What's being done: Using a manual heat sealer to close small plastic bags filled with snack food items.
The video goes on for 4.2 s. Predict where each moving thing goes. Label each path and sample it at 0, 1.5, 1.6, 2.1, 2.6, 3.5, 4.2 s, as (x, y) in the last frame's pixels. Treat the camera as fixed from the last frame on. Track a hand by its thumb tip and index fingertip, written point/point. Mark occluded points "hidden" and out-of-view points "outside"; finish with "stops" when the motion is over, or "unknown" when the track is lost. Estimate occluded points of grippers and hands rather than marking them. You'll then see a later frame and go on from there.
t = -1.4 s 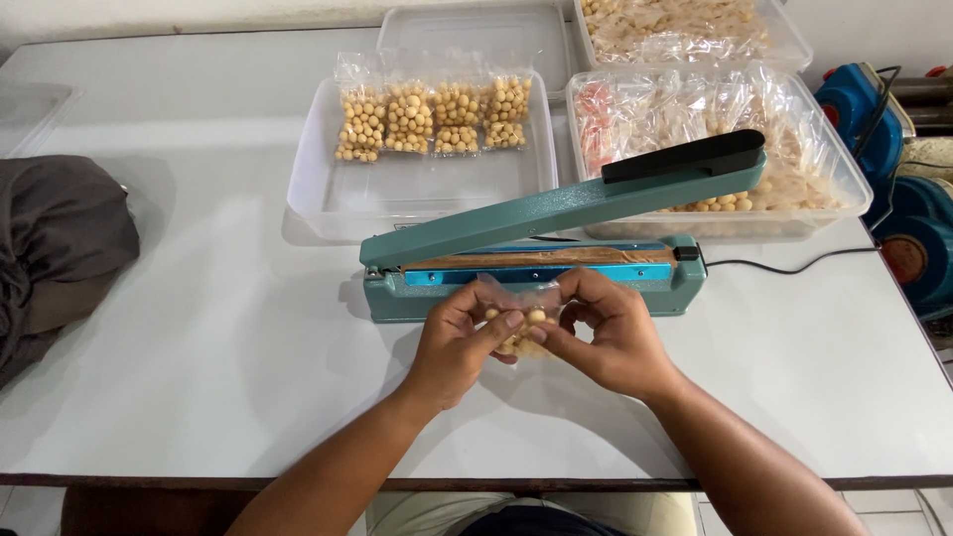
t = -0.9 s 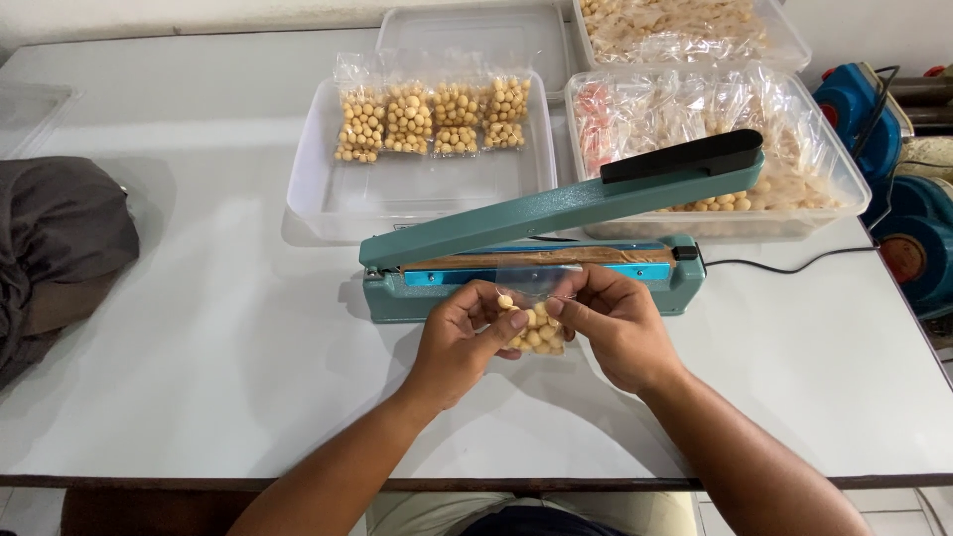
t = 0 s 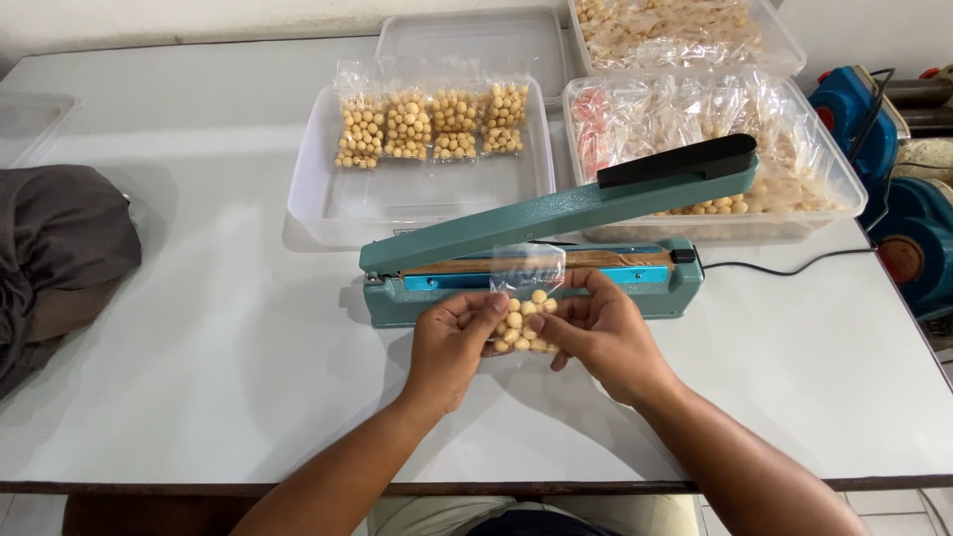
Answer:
small clear bag of round snacks: (526, 314) (505, 290) stops
teal heat sealer arm with black handle: (558, 211) (558, 211) (558, 211) (551, 235) (538, 248) stops
left hand: (504, 295)/(507, 301) (505, 293)/(508, 302) (504, 294)/(507, 301) (502, 292)/(504, 305) (503, 293)/(506, 303) (537, 327)/(493, 235) (550, 346)/(493, 233)
right hand: (530, 321)/(549, 287) (644, 212)/(699, 140) (641, 192)/(701, 92) (607, 258)/(660, 157) (602, 272)/(656, 181) (593, 279)/(647, 194) (592, 281)/(650, 197)

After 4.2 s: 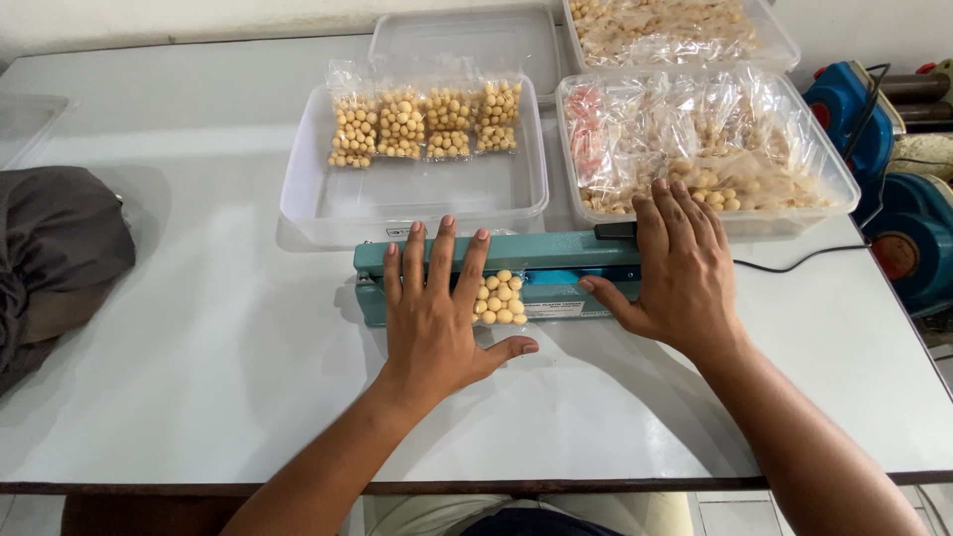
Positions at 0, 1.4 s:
left hand: (542, 345)/(483, 233) (524, 329)/(482, 235)

